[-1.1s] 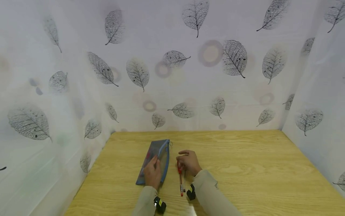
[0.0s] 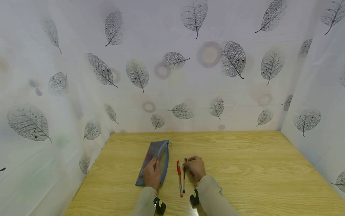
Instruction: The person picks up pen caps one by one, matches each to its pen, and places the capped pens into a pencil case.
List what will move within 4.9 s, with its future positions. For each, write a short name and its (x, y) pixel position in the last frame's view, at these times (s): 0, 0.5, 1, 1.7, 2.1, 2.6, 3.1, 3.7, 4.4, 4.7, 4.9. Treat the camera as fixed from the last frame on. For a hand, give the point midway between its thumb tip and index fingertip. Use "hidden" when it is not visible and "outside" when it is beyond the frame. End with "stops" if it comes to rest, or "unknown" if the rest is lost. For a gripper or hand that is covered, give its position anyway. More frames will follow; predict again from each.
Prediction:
black capped pen: (185, 175) (189, 172) (190, 173) (190, 173) (188, 173) (187, 171) (189, 171) (184, 168) (173, 163) (169, 162) (167, 162)
right hand: (185, 163) (185, 167) (185, 168) (185, 167) (185, 165) (186, 161) (188, 161) (184, 159) (173, 155) (169, 155) (167, 156)

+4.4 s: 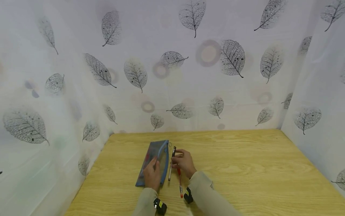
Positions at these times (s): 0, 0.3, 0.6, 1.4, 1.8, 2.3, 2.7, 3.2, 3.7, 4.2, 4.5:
right hand: (173, 155) (169, 155) (167, 156) (163, 159) (166, 158) (175, 161) (179, 166) (179, 170) (178, 174) stops

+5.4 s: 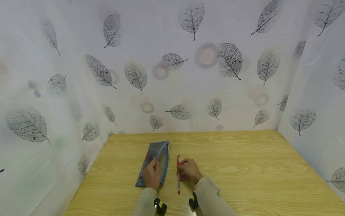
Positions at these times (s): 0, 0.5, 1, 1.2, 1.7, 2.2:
red capped pen: (178, 175) (173, 170) (166, 166) (165, 166) hidden hidden
right hand: (177, 167) (173, 163) (167, 159) (165, 160) (163, 159) unknown

